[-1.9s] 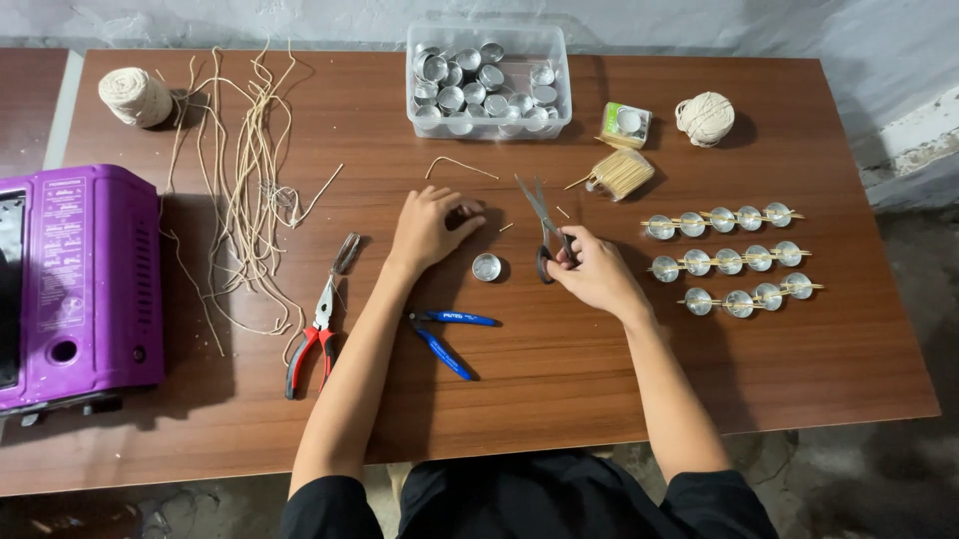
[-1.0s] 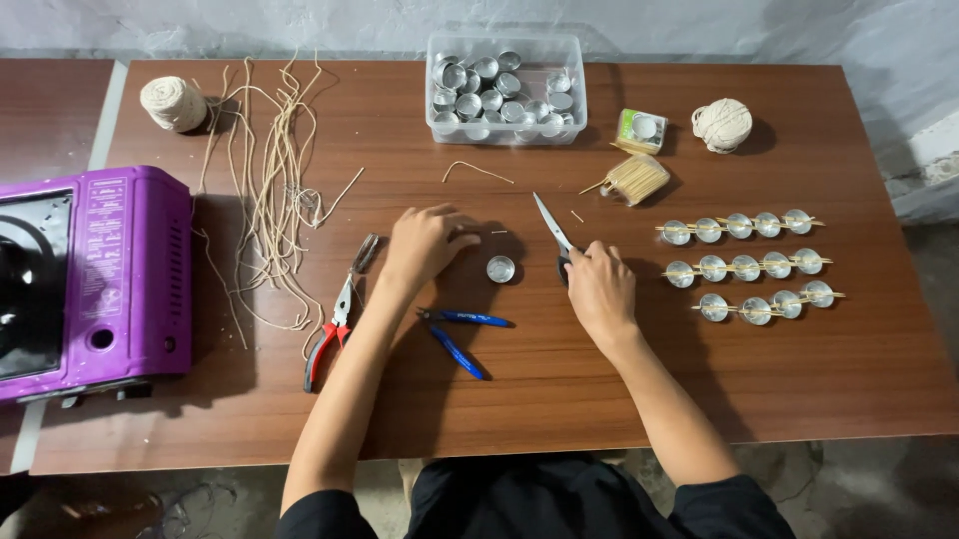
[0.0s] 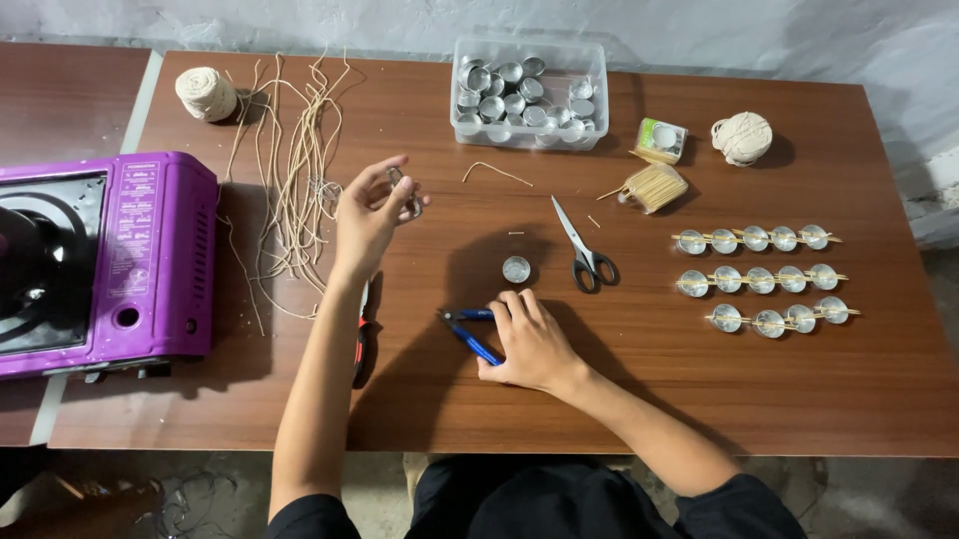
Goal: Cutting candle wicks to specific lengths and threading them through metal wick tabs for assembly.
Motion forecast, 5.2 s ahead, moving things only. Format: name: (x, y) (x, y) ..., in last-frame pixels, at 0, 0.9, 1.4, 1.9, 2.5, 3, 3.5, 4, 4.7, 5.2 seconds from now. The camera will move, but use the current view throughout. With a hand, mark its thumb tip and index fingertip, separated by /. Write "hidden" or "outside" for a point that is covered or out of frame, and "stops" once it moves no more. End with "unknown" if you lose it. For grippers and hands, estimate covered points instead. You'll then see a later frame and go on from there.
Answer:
blue-handled cutters: (470, 326) (533, 282) stops
small metal stapler: (405, 192) (480, 223) stops
left hand: (409, 180)/(404, 159) (476, 213)/(463, 218) (482, 219)/(469, 224) (487, 224)/(471, 221) (478, 224)/(473, 218) (477, 225)/(472, 219) (490, 230)/(480, 222) stops
right hand: (483, 364)/(492, 307) (527, 304)/(511, 281) (524, 304)/(512, 289) (523, 294)/(522, 293) (525, 293)/(511, 287) stops

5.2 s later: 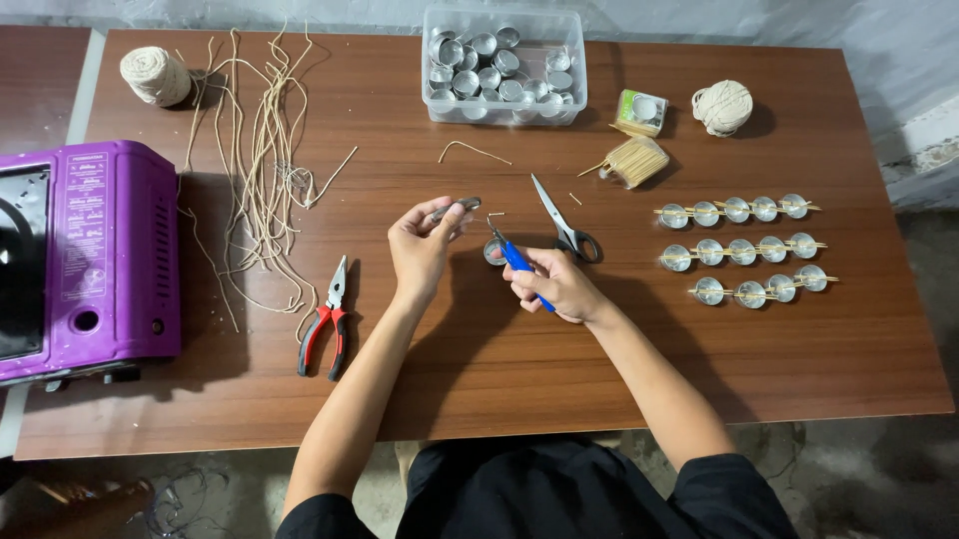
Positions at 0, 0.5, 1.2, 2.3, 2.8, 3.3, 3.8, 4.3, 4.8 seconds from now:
blue-handled cutters: (515, 259) (525, 255) (553, 253) (427, 296) (417, 313) stops
small metal stapler: (456, 208) (441, 203) (433, 213) stops
pair of toothpicks: (590, 169) (590, 169) (590, 169) (590, 169) (590, 169) (590, 169) (595, 178) (583, 188) (591, 182)
left hand: (463, 206)/(451, 200) (447, 199)/(436, 192) (429, 213)/(422, 211) (406, 294)/(396, 282) (420, 258)/(406, 251) (459, 232)/(447, 228) (460, 245)/(454, 237) (463, 243)/(456, 238) (463, 241)/(447, 242)
right hand: (507, 272)/(495, 266) (521, 266)/(508, 254) (565, 232)/(541, 253) (576, 206)/(576, 198) (603, 159)/(603, 159) (604, 174)/(605, 160) (604, 174)/(607, 167) (598, 186)/(602, 181) (614, 169)/(623, 169)

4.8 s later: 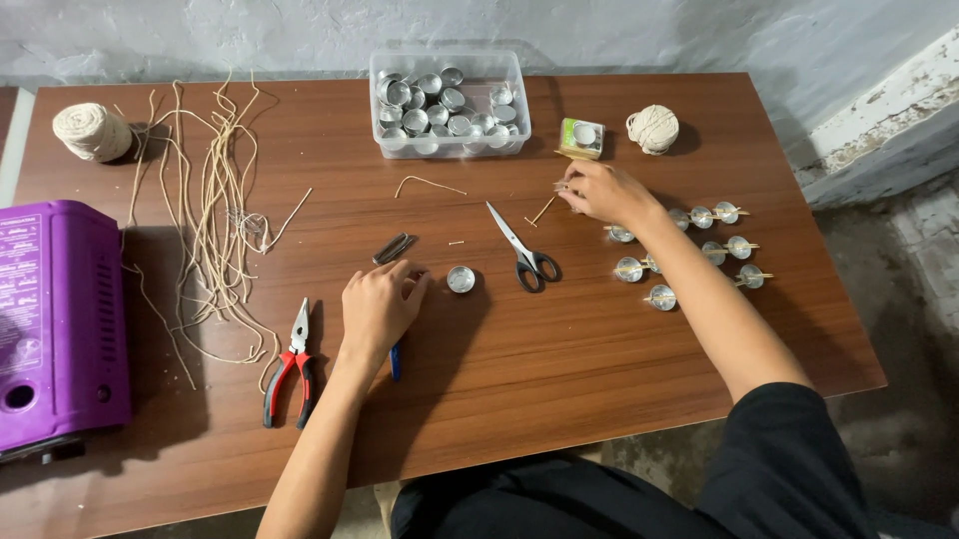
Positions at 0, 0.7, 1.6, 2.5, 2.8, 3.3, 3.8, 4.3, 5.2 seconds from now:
pair of toothpicks: (544, 208) (544, 208) (544, 208) (544, 208) (544, 208) (544, 208) (545, 213) (536, 215) (503, 230)
left hand: (428, 278)/(412, 280) (427, 283)/(420, 279) (425, 283)/(418, 279) (426, 283)/(420, 278) (426, 284)/(420, 279) (425, 284)/(419, 279) (424, 285)/(419, 279) (425, 285)/(419, 279) (448, 274)/(443, 256)
right hand: (565, 197)/(574, 195) (565, 194)/(568, 191) (578, 200)/(577, 199) (575, 208)/(568, 201) (576, 207)/(564, 203) (563, 206)/(565, 201) (558, 201)/(559, 200) (547, 212)/(545, 206) (499, 239)/(496, 234)

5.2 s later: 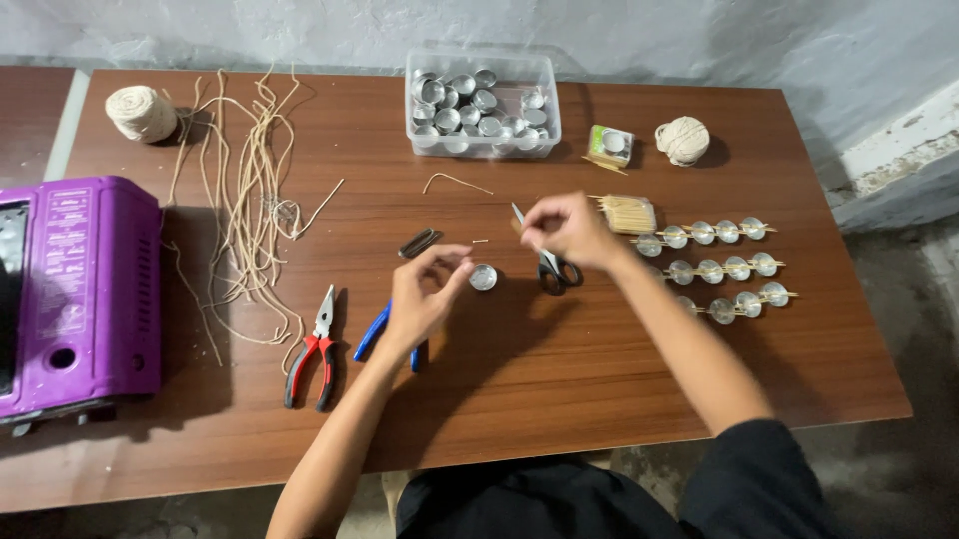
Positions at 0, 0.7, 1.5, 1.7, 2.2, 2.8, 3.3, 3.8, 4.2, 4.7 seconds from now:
pair of toothpicks: (529, 229) (470, 268) (449, 262) (414, 244) (417, 246) (464, 274) stops
left hand: (473, 268)/(470, 250) (482, 273)/(464, 249) (452, 252)/(448, 253) (419, 230)/(413, 232) (427, 240)/(414, 233) (474, 273)/(456, 237) (483, 270)/(471, 257) (473, 267)/(460, 255) (476, 271)/(463, 254) (479, 272)/(467, 257)
right hand: (524, 237)/(521, 233) (477, 277)/(476, 279) (526, 241)/(526, 234) (514, 246)/(509, 240) (524, 252)/(531, 246) (508, 268)/(513, 262) (491, 265)/(493, 275) (487, 269)/(487, 265) stops

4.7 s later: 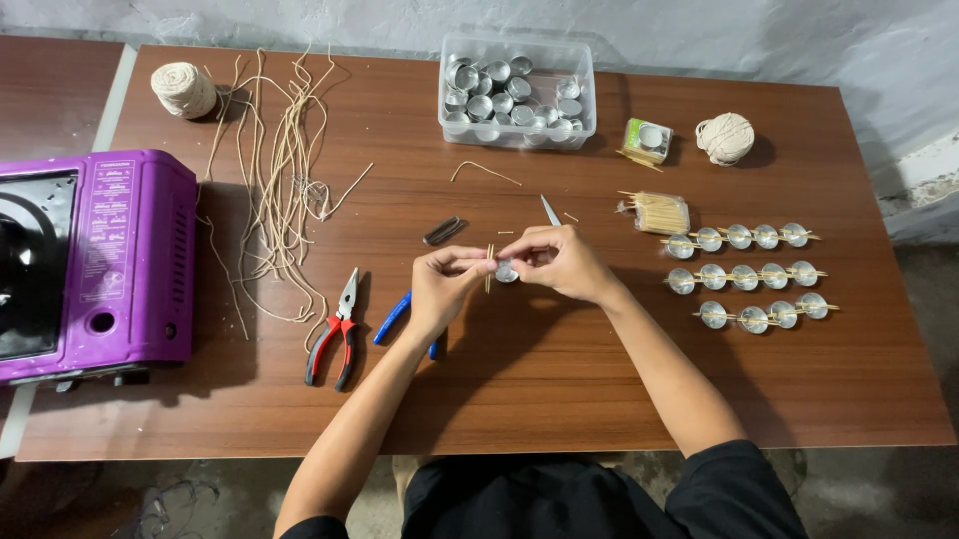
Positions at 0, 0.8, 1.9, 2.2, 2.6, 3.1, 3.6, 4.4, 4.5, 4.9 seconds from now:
pair of toothpicks: (490, 266) (492, 259) (495, 248) (493, 247) (495, 244) (499, 246) (498, 243) (499, 246) stops
right hand: (512, 268)/(503, 256) (499, 252)/(495, 246) (501, 246)/(496, 245) (498, 244)/(496, 243) (497, 244)/(498, 239) (504, 243)/(502, 237) (505, 244)/(499, 226) (500, 249)/(500, 228) (499, 247)/(498, 227) (505, 244)/(501, 241)

